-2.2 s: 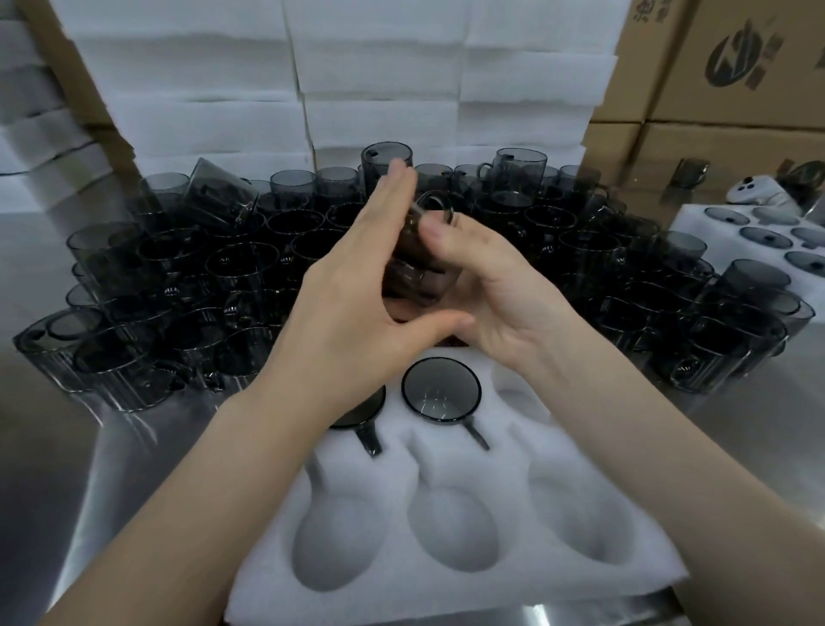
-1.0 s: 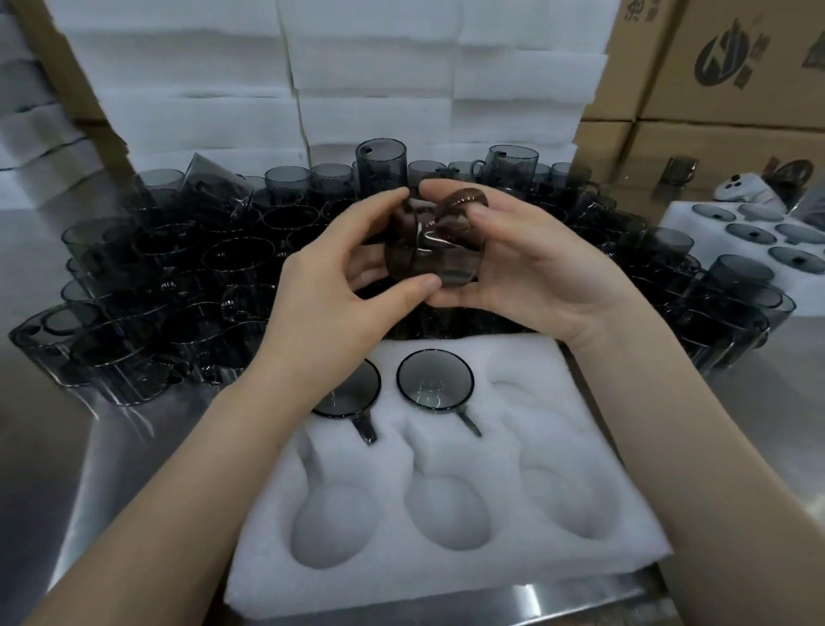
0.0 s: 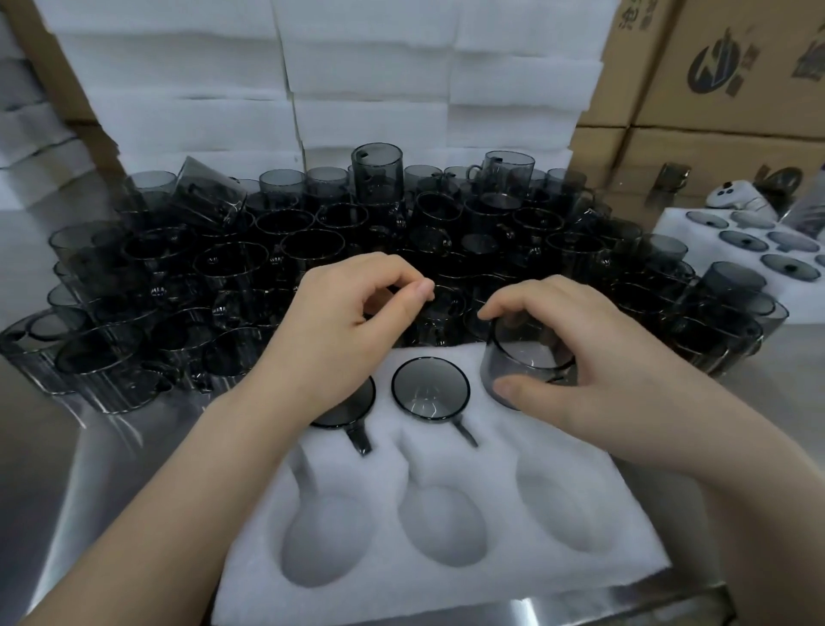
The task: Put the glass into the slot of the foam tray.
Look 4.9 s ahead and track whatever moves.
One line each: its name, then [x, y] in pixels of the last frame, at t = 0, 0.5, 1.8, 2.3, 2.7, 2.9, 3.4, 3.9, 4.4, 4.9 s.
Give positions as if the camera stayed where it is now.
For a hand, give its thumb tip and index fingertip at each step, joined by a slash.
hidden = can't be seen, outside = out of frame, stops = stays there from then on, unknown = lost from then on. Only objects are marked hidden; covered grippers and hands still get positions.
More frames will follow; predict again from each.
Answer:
smoky gray glass mug: [526, 361] [517, 377] [523, 373] [518, 391] [507, 401] [521, 382] stops
smoky gray glass mug: [505, 177] [505, 177] [505, 177] [505, 177] [505, 177] [505, 177] [500, 174] [457, 189] [422, 244] [409, 261]
left hand: [423, 281]/[432, 297] [421, 286]/[433, 305] [424, 292]/[432, 314] [426, 293]/[434, 318] [434, 297]/[435, 324] [435, 303]/[434, 328] [447, 358]/[447, 351] [454, 289]/[432, 218] [440, 280]/[429, 213] [445, 302]/[423, 217]
right hand: [499, 386]/[474, 323] [499, 393]/[456, 349] [511, 376]/[467, 354] [502, 406]/[459, 371] [493, 464]/[447, 343] [487, 390]/[438, 335] [475, 180]/[502, 136] [417, 163]/[451, 150] [441, 223]/[412, 187] [420, 267]/[412, 225]

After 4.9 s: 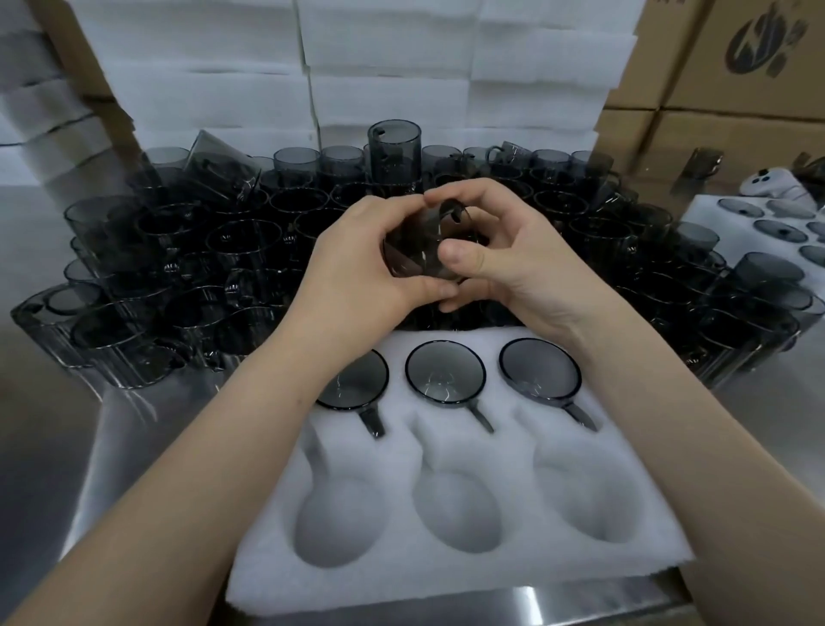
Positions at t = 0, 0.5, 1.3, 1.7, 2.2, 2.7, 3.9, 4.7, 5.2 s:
smoky gray glass mug: [425, 241] [453, 240] [442, 251] [448, 214] [439, 242] [447, 250] [451, 236] [430, 219] [416, 204]
left hand: [462, 285]/[442, 196] [485, 290]/[471, 199] [483, 305]/[474, 221] [479, 262]/[442, 191] [461, 281]/[449, 171] [457, 294]/[469, 195] [469, 282]/[448, 209] [433, 206]/[440, 212] [448, 254]/[405, 162]
right hand: [437, 248]/[430, 204] [474, 184]/[452, 159] [429, 240]/[446, 210] [478, 183]/[440, 184] [447, 213]/[441, 207] [455, 199]/[473, 224] [475, 183]/[462, 216] [468, 185]/[453, 209] [457, 188]/[485, 243]

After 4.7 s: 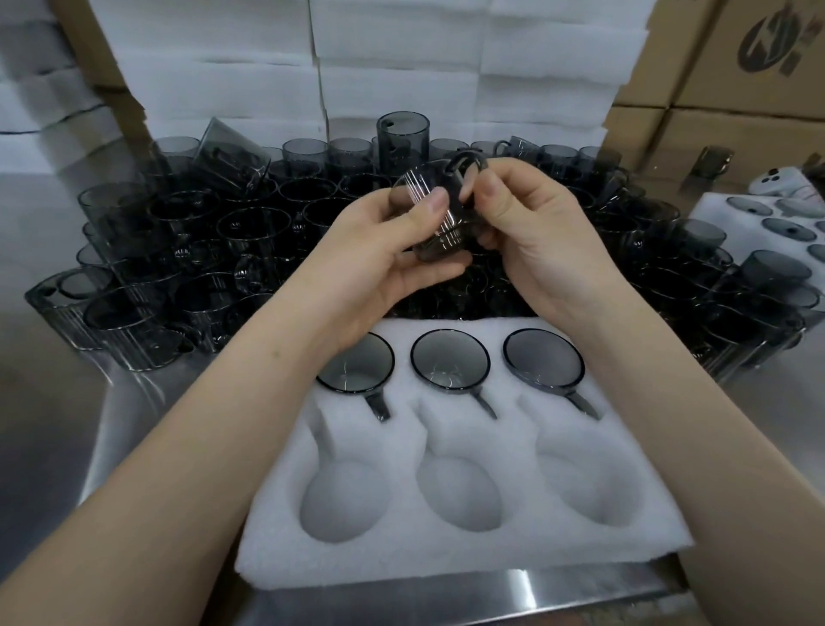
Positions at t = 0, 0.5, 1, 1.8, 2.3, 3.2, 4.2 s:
smoky gray glass mug: [438, 207] [424, 192] [422, 187] [449, 209] [458, 218] [451, 230] [472, 236]
left hand: [442, 195]/[448, 202] [455, 243]/[414, 151] [448, 193]/[403, 160] [466, 243]/[437, 173] [496, 251]/[479, 167] [482, 257]/[434, 136] [480, 279]/[479, 158]
right hand: [477, 174]/[461, 197] [465, 177]/[493, 232] [474, 186]/[459, 191] [470, 172]/[449, 164] [445, 199]/[442, 150] [447, 200]/[422, 188] [485, 182]/[475, 194]

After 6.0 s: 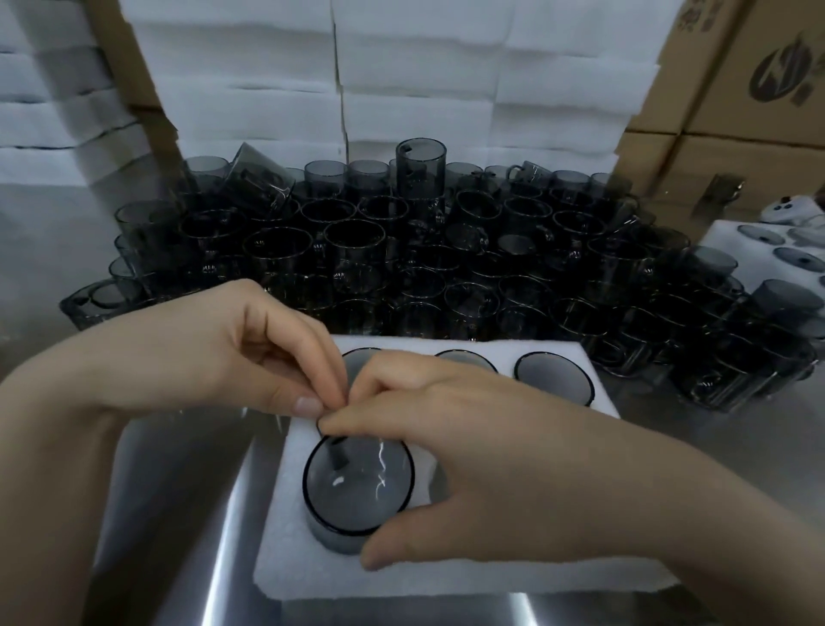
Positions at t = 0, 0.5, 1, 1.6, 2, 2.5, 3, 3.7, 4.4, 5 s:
smoky gray glass mug: [420, 168] [420, 168] [420, 168] [433, 156] [449, 219] [461, 252] [448, 231] [452, 232] [438, 239] [423, 213]
left hand: [334, 416]/[349, 400] [394, 300]/[390, 299] [489, 330]/[496, 340] [430, 248]/[421, 190] [492, 256]/[466, 186] [464, 303]/[463, 191] [471, 279]/[458, 198] [482, 274]/[442, 195] [456, 286]/[440, 182] [440, 261]/[398, 156]

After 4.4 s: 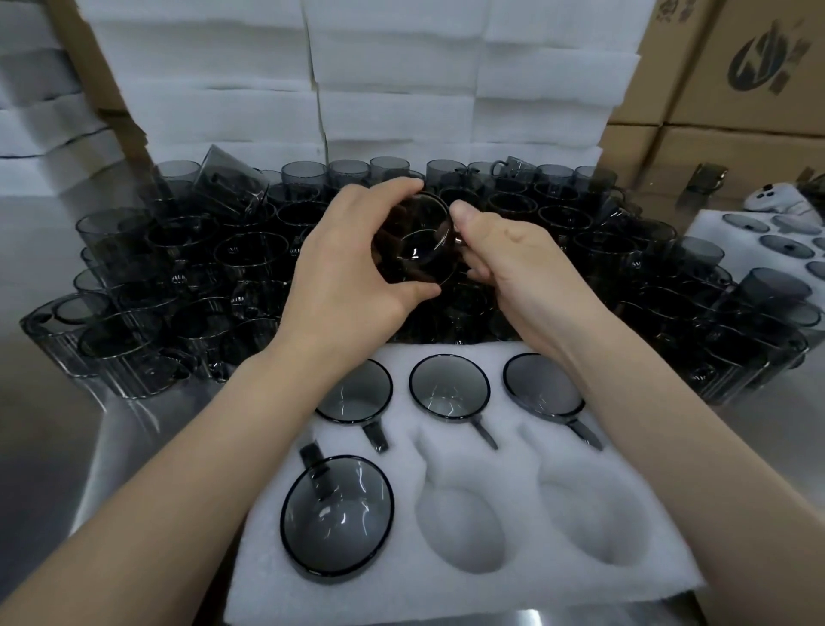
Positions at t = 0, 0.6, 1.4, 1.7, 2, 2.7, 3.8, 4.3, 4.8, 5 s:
smoky gray glass mug: [418, 240] [400, 213] [451, 250] [431, 233] [448, 248] [449, 248] [448, 256] [465, 266] [456, 264] [466, 270]
left hand: [440, 288]/[418, 180] [422, 263]/[373, 154] [436, 299]/[445, 193] [435, 286]/[424, 176] [445, 298]/[443, 198] [483, 287]/[435, 169] [476, 291]/[431, 167] [465, 303]/[472, 179] [471, 306]/[445, 175] [476, 326]/[466, 189]
right hand: [450, 202]/[459, 269] [457, 222]/[449, 202] [465, 191]/[482, 222] [458, 234]/[444, 193] [469, 197]/[472, 220] [432, 235]/[447, 216] [434, 242]/[426, 212] [452, 201]/[398, 229] [460, 219]/[433, 216] [477, 206]/[463, 214]

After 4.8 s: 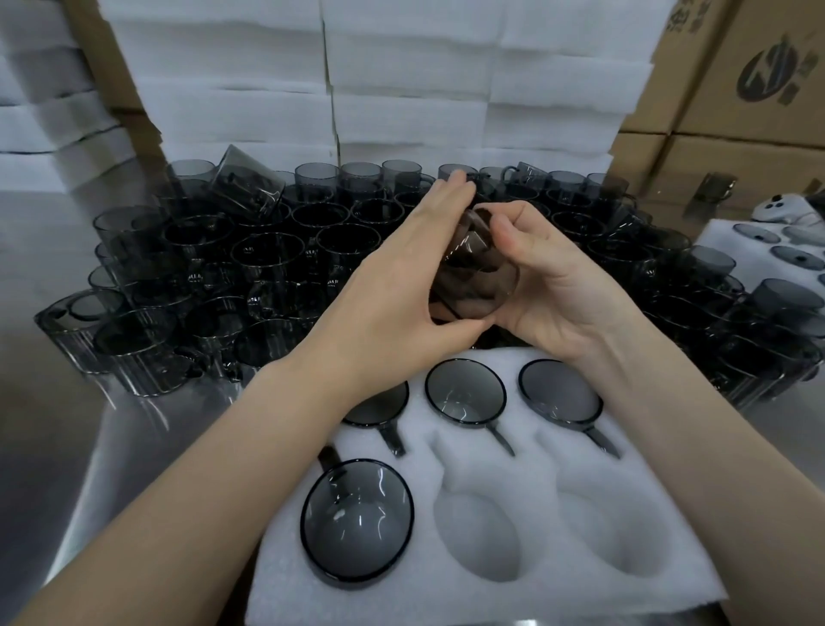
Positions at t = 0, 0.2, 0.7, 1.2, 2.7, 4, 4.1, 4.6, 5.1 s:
smoky gray glass mug: [473, 268] [483, 275] [484, 293] [491, 495] [464, 527] [490, 514] stops
smoky gray glass mug: hidden hidden hidden hidden [415, 207] [436, 252] [426, 236] [451, 250] [452, 272]
left hand: [487, 311]/[464, 180] [491, 331]/[485, 194] [365, 166]/[395, 166] [373, 194]/[423, 225] [408, 218]/[440, 260] [432, 217]/[422, 203] [472, 255]/[426, 199] [478, 303]/[426, 176] [471, 312]/[437, 192]
right hand: [480, 224]/[450, 220] [496, 212]/[482, 219] [480, 276]/[463, 214] [435, 548]/[413, 433] [360, 571]/[389, 404] [447, 227]/[435, 220] [454, 215]/[440, 209] [451, 268]/[424, 221] [422, 232]/[463, 241]

